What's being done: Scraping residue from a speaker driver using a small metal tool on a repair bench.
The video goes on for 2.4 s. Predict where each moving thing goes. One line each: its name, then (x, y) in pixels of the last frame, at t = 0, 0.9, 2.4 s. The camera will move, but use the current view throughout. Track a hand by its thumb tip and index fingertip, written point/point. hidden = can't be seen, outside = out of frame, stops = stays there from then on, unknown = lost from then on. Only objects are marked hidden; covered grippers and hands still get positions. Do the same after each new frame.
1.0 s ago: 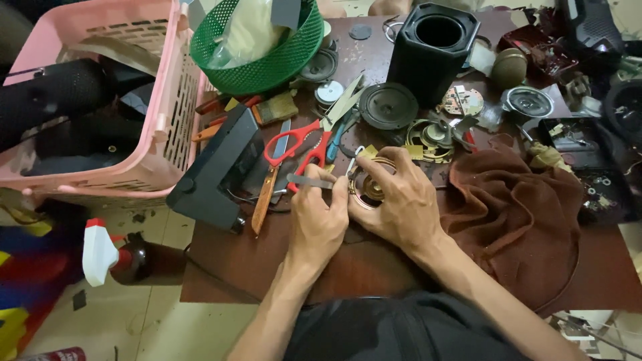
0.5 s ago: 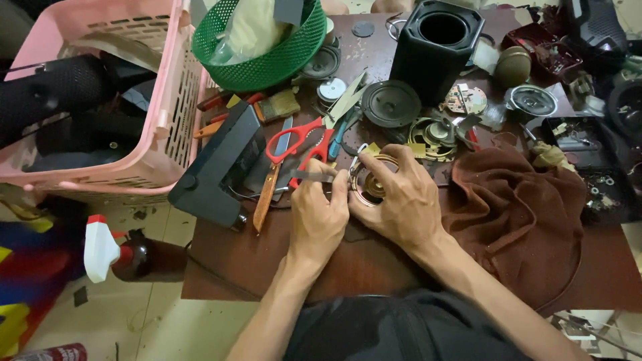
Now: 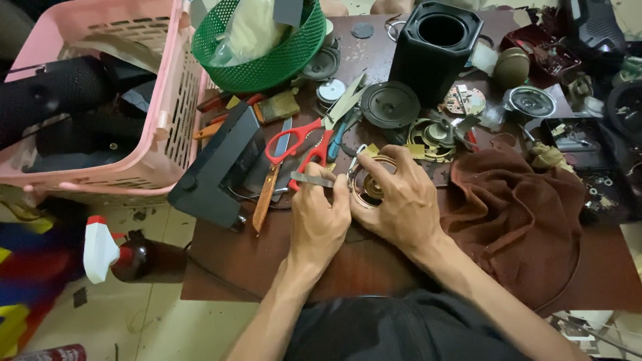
small flat metal scraping tool: (315, 180) (356, 226) (355, 202)
left hand: (344, 178)/(336, 181) (352, 204)/(360, 207) (358, 187)/(355, 194)
right hand: (346, 194)/(360, 158) (389, 184)/(358, 154) (356, 187)/(363, 153)

